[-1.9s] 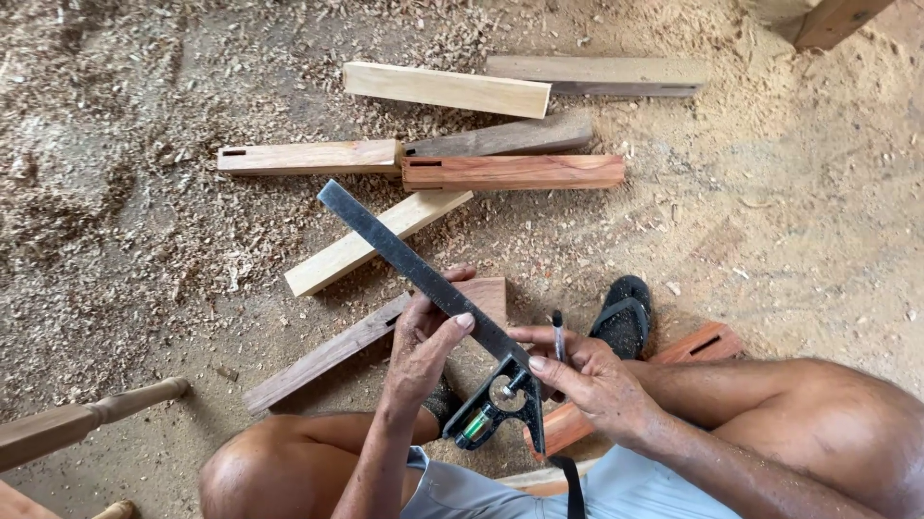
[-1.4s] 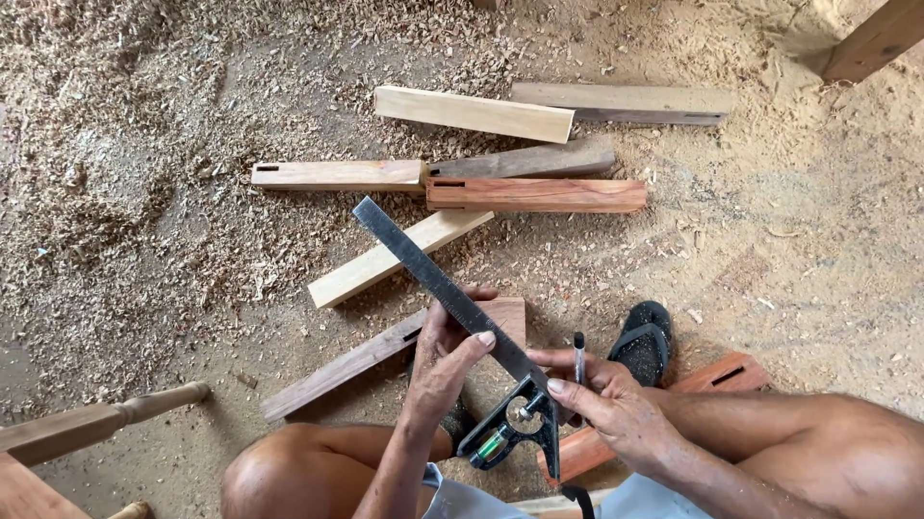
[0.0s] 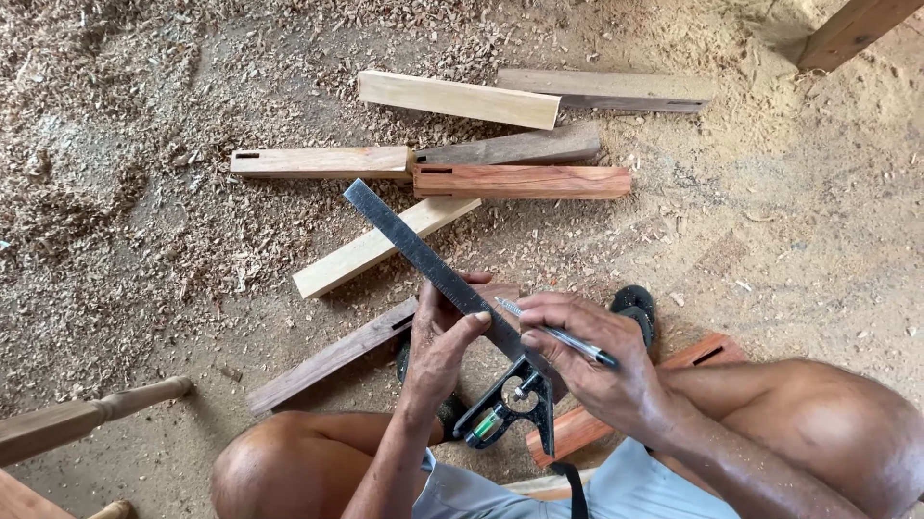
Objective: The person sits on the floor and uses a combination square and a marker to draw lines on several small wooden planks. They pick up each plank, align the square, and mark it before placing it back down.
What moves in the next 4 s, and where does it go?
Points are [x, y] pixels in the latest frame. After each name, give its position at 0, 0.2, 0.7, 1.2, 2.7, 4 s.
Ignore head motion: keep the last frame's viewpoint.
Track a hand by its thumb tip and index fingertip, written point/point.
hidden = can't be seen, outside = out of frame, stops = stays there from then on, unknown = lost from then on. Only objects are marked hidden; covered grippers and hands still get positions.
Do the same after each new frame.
combination square: [469, 301] [469, 303] [466, 301] [470, 298] [713, 188] [742, 188]
clear pen with black cap: [560, 334] [552, 334] [550, 333] [570, 370] [806, 283] [813, 297]
pale pinkish wooden plank: [492, 301] [492, 303] [494, 301] [500, 304] [498, 295] [322, 330]
left hand: [484, 318]/[473, 279] [485, 319]/[474, 281] [484, 317]/[473, 280] [485, 317]/[473, 279] [495, 312]/[480, 278] [418, 180]/[422, 195]
right hand: [529, 346]/[525, 319] [521, 343]/[521, 316] [519, 346]/[518, 321] [546, 364]/[524, 354] [765, 278]/[744, 248] [785, 293]/[759, 259]

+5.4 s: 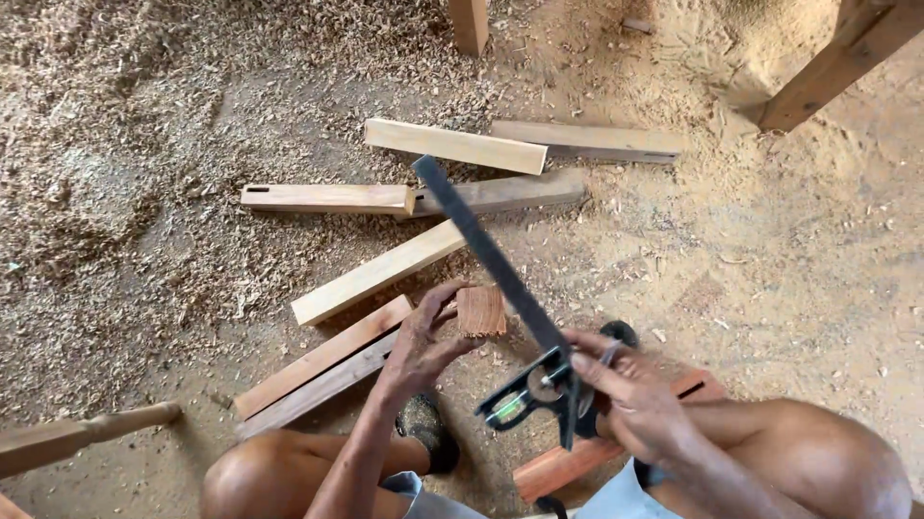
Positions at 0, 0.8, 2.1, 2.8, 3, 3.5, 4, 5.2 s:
combination square: [518, 296] [473, 317] [470, 314] [468, 324] stops
clear pen with black cap: [603, 363] [558, 384] [560, 374] [557, 373] [556, 374] [558, 375] [561, 376] [546, 341]
reddish-orange mortised plank: [481, 311] [492, 310] [501, 310] [496, 317] [496, 318] [496, 317] [501, 316] [493, 317]
left hand: [482, 345]/[462, 280] [464, 323]/[462, 279] [476, 320]/[470, 291] [471, 329]/[463, 301] [471, 329]/[463, 305] [474, 328]/[468, 302] stops
right hand: [582, 360]/[568, 339] [532, 385]/[514, 362] [538, 382]/[513, 351] [540, 389]/[509, 355] [540, 389]/[509, 355] [540, 390]/[509, 355] [542, 379]/[513, 350] [516, 347]/[517, 333]

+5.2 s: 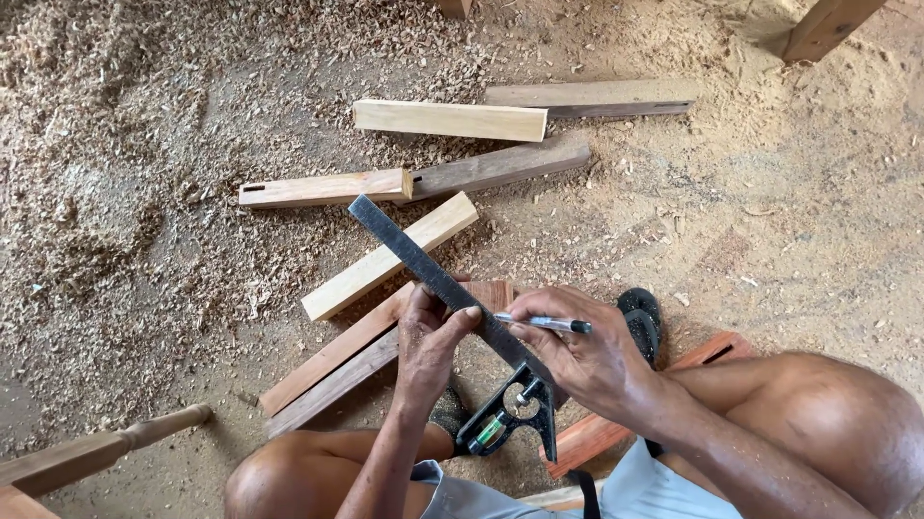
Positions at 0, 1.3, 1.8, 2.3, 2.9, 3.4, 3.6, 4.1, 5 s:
combination square: [471, 308] [565, 219] [496, 287] [460, 307] [460, 305] [459, 307] [460, 309] [460, 321] [463, 335]
clear pen with black cap: [543, 321] [675, 288] [599, 331] [560, 349] [561, 345] [560, 342] [558, 347] [563, 363] [581, 384]
reddish-orange mortised plank: [488, 298] [478, 296] [464, 299] [478, 295] [480, 296] [480, 300] [482, 301] [471, 294] [461, 282]
left hand: [473, 310]/[464, 282] [511, 325]/[443, 275] [449, 333]/[447, 274] [452, 337]/[452, 272] [463, 315]/[457, 278] [465, 315]/[458, 280] [467, 316]/[461, 282] [465, 328]/[441, 288] [468, 334]/[449, 291]
right hand: [512, 330]/[511, 315] [650, 293]/[637, 270] [576, 345]/[559, 328] [536, 366]/[520, 351] [537, 360]/[521, 350] [540, 358]/[522, 337] [538, 362]/[516, 333] [547, 381]/[524, 357] [563, 395]/[541, 373]

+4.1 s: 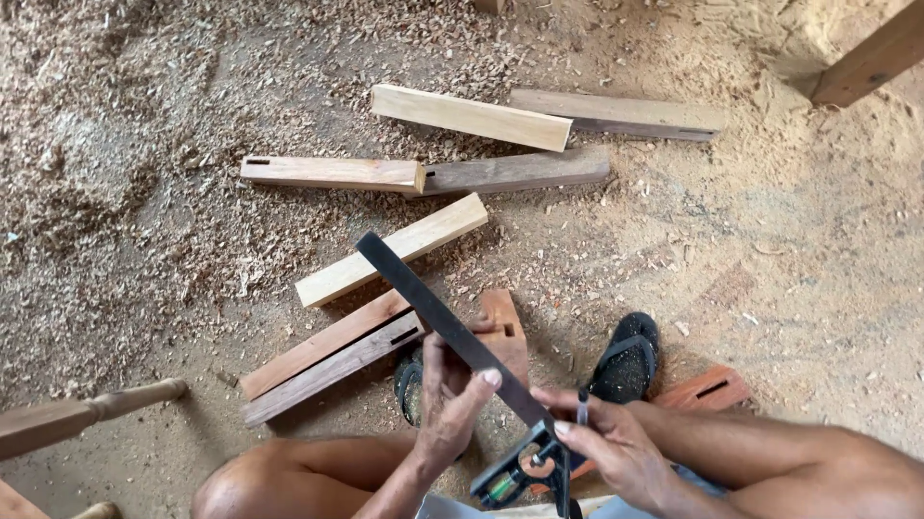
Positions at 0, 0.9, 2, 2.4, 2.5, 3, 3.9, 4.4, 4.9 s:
combination square: [481, 359] [481, 372] [488, 377] [480, 366] [480, 362] [491, 366] [505, 373] [504, 372] [527, 323]
clear pen with black cap: [582, 415] [599, 441] [604, 444] [591, 427] [589, 417] [651, 387] [599, 415] [603, 397] [655, 389]
reddish-orange mortised plank: [501, 336] [490, 320] [491, 326] [504, 332] [505, 334] [498, 335] [519, 345] [512, 344] [496, 373]
left hand: [492, 374]/[468, 323] [494, 381]/[474, 326] [492, 379]/[457, 320] [497, 383]/[485, 330] [495, 376]/[483, 326] [485, 365]/[473, 319] [513, 382]/[500, 336] [503, 373]/[490, 326] [436, 323]/[467, 324]
right hand: [563, 432]/[540, 402] [577, 448]/[557, 421] [585, 455]/[561, 428] [571, 441]/[547, 408] [569, 432]/[545, 401] [646, 390]/[610, 375] [558, 412]/[563, 398] [582, 404]/[575, 388] [627, 401]/[606, 376]

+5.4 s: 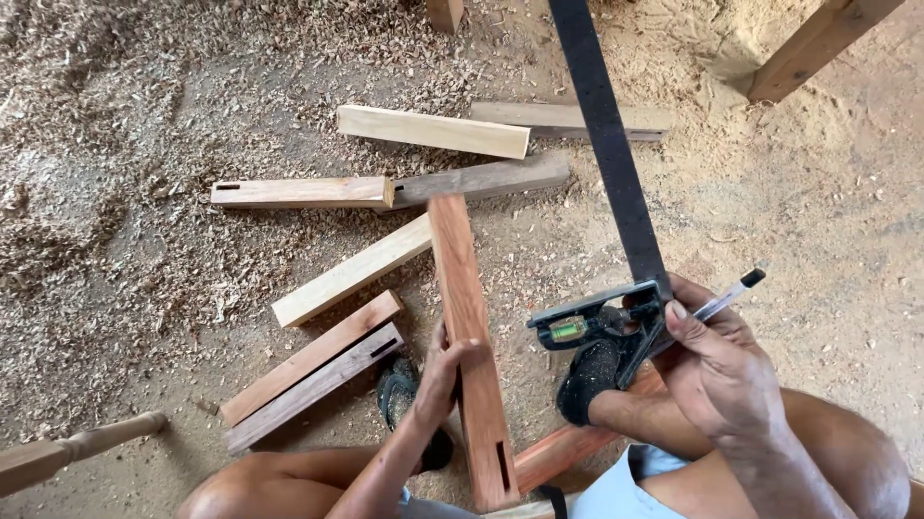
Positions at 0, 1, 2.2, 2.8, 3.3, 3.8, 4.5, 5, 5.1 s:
combination square: [630, 209] [448, 339] [446, 341] [444, 344] [447, 364] stops
clear pen with black cap: [710, 308] [558, 384] [551, 387] [552, 385] [563, 409] [569, 414] [567, 411] [564, 405] [561, 400]
reddish-orange mortised plank: [474, 350] [469, 329] [472, 331] stops
left hand: [475, 342]/[463, 320] [458, 371]/[447, 297] [452, 349]/[453, 314] [462, 356]/[458, 318] [467, 368]/[458, 329] stops
right hand: [674, 315]/[660, 281] [534, 393]/[515, 377] [527, 398]/[508, 382] [526, 402]/[508, 383] [538, 424]/[517, 404] [543, 429]/[526, 410] [542, 428]/[525, 409] [535, 422]/[514, 399] [533, 419]/[513, 399]

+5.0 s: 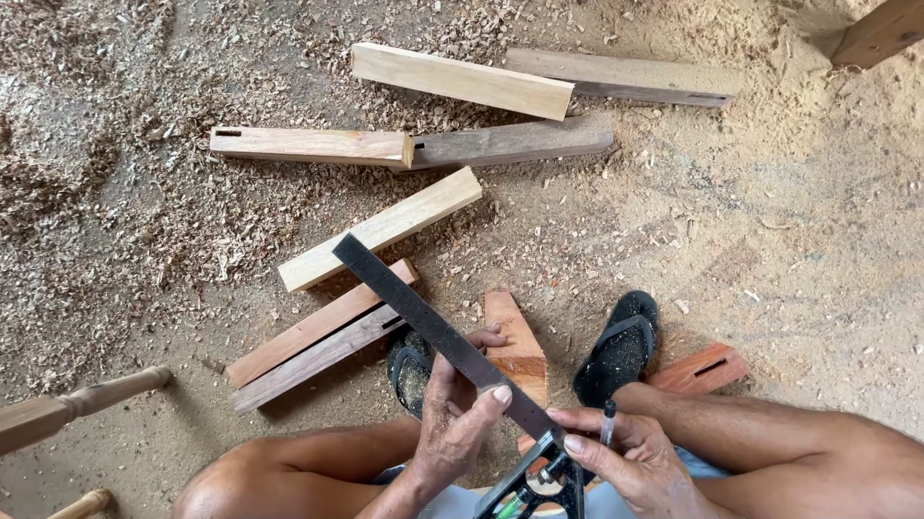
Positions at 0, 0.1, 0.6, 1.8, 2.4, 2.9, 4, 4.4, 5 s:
combination square: [481, 373] [478, 371] [491, 384] [480, 369] [488, 356] [620, 267] [473, 345] stops
clear pen with black cap: [606, 430] [604, 426] [612, 419] [589, 405] [585, 408] [740, 384] [578, 408] stops
reddish-orange mortised plank: [515, 350] [514, 349] [515, 352] [510, 342] [516, 346] [498, 356] [505, 335] stops
left hand: [503, 391]/[493, 341] [503, 393]/[493, 343] [496, 385]/[483, 337] [498, 384]/[488, 339] [497, 370]/[485, 327] [527, 391]/[467, 324] [485, 368]/[487, 308] stops
right hand: [573, 446]/[549, 415] [571, 445]/[548, 417] [591, 421]/[557, 404] [544, 407]/[554, 391] [570, 423]/[548, 406] [711, 386]/[700, 354] [556, 422]/[536, 399] stops

